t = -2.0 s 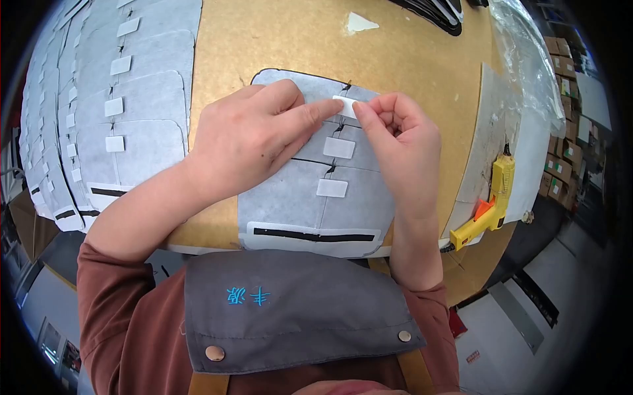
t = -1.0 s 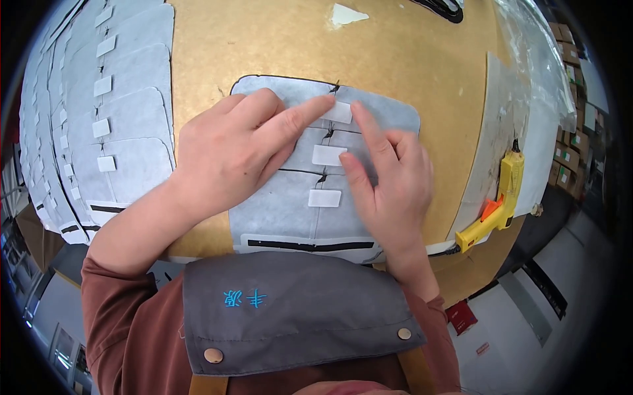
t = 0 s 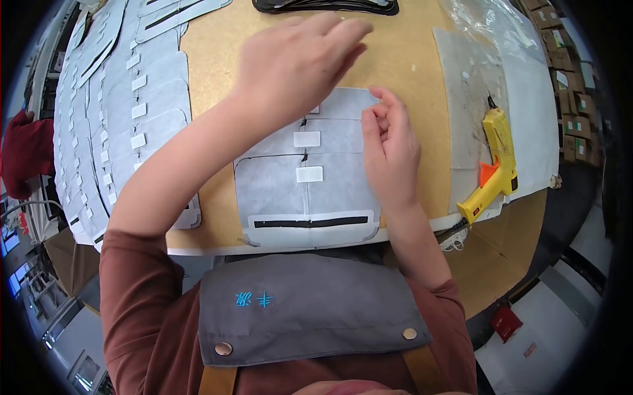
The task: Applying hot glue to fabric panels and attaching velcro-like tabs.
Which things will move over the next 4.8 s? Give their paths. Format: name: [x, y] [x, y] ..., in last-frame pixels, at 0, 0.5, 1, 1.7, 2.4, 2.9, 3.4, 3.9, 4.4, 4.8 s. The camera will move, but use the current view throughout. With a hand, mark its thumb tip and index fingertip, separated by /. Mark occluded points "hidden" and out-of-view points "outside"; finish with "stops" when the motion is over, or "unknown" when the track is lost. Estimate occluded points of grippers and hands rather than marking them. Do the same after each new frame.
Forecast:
set of three grey fabric panels with white tabs: [309, 164] [309, 164] [309, 164] [307, 166] [101, 80] [100, 81] [84, 97] stops
small white rectangular tab: [315, 110] [315, 110] [315, 110] [308, 105] [91, 50] [97, 58] hidden hidden hidden hidden
left hand: [352, 46]/[365, 31] [355, 94]/[367, 83] [287, 86]/[281, 82] [263, 147]/[255, 158] [78, 86]/[79, 81] [74, 95]/[71, 94] [208, 162]/[215, 157] [276, 190]/[268, 192] [275, 202]/[270, 196] [281, 189]/[281, 183]
right hand: [364, 115]/[376, 91] [369, 111]/[375, 102] [373, 109]/[367, 104] [370, 101]/[367, 97] [404, 106]/[398, 103] [415, 107]/[402, 110] [364, 124]/[366, 123] [316, 186]/[312, 160] outside outside

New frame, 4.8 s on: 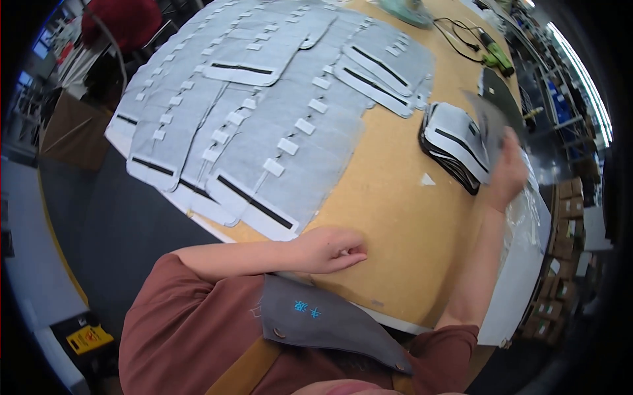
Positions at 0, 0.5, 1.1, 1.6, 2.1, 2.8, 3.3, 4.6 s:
grey and black zippered fabric panel: [489, 128] [452, 240] [369, 269] [372, 236] [384, 223] [390, 219] stops
grey and black zippered fabric panel: [455, 138] [455, 138] [455, 138] [448, 159] [371, 265] [371, 261] [380, 255] [380, 255]
grey and black zippered fabric panel: hidden [460, 149] [460, 149] [460, 149] [460, 149] [460, 149] [460, 149] [449, 131]
left hand: [361, 258]/[361, 254] [359, 214]/[368, 217] [341, 249]/[336, 248] [334, 221]/[331, 220] [335, 233]/[332, 223] [323, 230]/[333, 216] [328, 259]/[346, 254] [329, 260]/[345, 255]
right hand: [502, 143]/[506, 134] [487, 225]/[484, 225] [423, 206]/[425, 205] [467, 177]/[472, 172] [400, 253]/[403, 246] [394, 245]/[397, 242] [402, 238]/[410, 229] [437, 151]/[445, 137]

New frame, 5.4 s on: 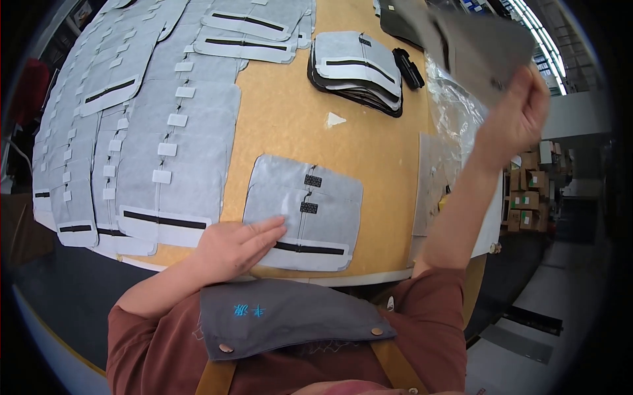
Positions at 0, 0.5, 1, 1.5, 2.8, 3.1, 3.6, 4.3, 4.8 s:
grey and black zippered fabric panel: [473, 51] [303, 278] [297, 252] [312, 230] stops
yellow hot glue gun: [444, 200] [444, 200] [444, 200] [444, 200] [462, 245] [460, 244] [483, 260] [398, 259] [389, 257]
left hand: [264, 242]/[280, 229] [270, 266]/[251, 267] [251, 231]/[249, 195] [269, 252]/[288, 243] [287, 238]/[303, 233] [288, 235]/[303, 231] [289, 240]/[303, 233] [279, 265]/[287, 251] [263, 261]/[277, 250]
right hand: [521, 71]/[516, 61] [306, 253]/[307, 252] [342, 228]/[350, 222] [339, 188]/[365, 169] [432, 237]/[438, 249] [424, 239]/[431, 249] [446, 264]/[456, 255] [400, 297]/[386, 268] [384, 301]/[383, 266]

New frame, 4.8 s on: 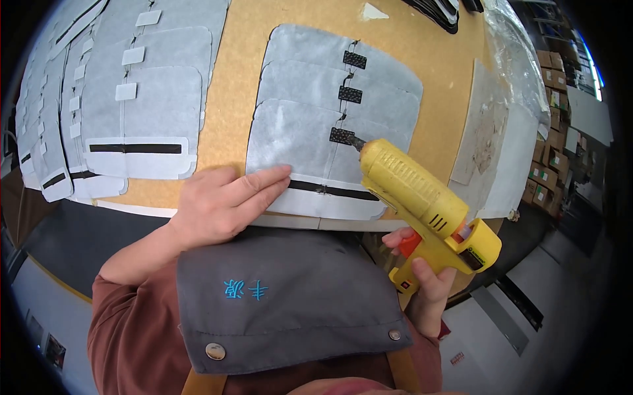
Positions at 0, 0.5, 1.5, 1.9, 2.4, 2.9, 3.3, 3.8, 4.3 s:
yellow hot glue gun: [431, 213] [424, 210] [417, 207] [419, 208] [418, 206] [417, 199] [423, 197] [425, 198] [422, 204]
left hand: [260, 195]/[279, 181] [280, 211]/[295, 188] [288, 216]/[300, 191] [289, 215]/[300, 191] [289, 216]/[300, 190] [288, 216]/[299, 189] stops
right hand: [410, 264]/[414, 216] [401, 264]/[408, 216] [395, 260]/[405, 214] [397, 258]/[406, 215] [399, 257]/[403, 217] [402, 250]/[402, 211] [412, 245]/[407, 210] [415, 245]/[406, 212] [409, 252]/[408, 214]

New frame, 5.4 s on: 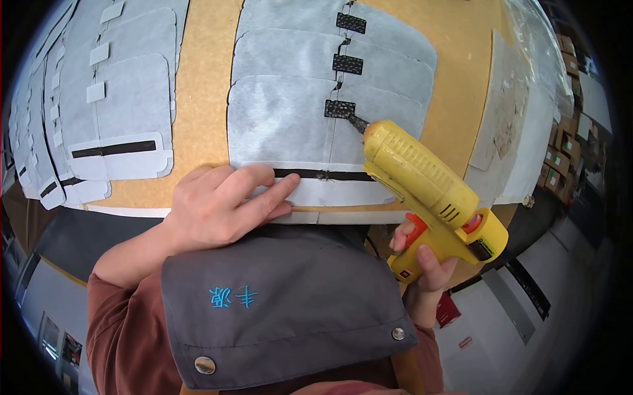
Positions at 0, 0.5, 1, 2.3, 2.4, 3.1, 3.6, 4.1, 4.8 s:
yellow hot glue gun: [433, 196] [435, 194] [447, 201] [442, 194] [444, 194] [440, 193] [431, 192] [438, 193] [440, 191]
right hand: [417, 251]/[417, 208] [420, 249]/[421, 205] [438, 252]/[422, 224] [429, 249]/[419, 212] [429, 249]/[420, 211] [422, 248]/[426, 204] [420, 246]/[414, 206] [420, 250]/[428, 204] [422, 248]/[426, 204]

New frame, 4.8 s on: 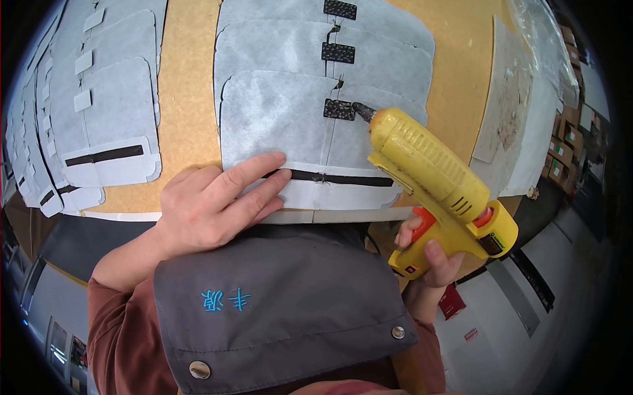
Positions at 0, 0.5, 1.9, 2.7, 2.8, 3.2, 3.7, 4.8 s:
yellow hot glue gun: [442, 186] [441, 197] [439, 197] [436, 183] [435, 184] [461, 187] [509, 171] [515, 168]
left hand: [267, 196]/[278, 175] [269, 197]/[280, 175] [274, 197]/[284, 175] [270, 198]/[279, 176] [270, 198]/[278, 176] [264, 193]/[275, 173] [238, 213]/[236, 160] [316, 218]/[356, 152]
right hand: [423, 245]/[428, 199] [426, 251]/[423, 210] [431, 248]/[419, 215] [419, 243]/[423, 195] [417, 246]/[424, 195] [452, 238]/[436, 195] [509, 188]/[495, 167] [332, 228]/[349, 201]

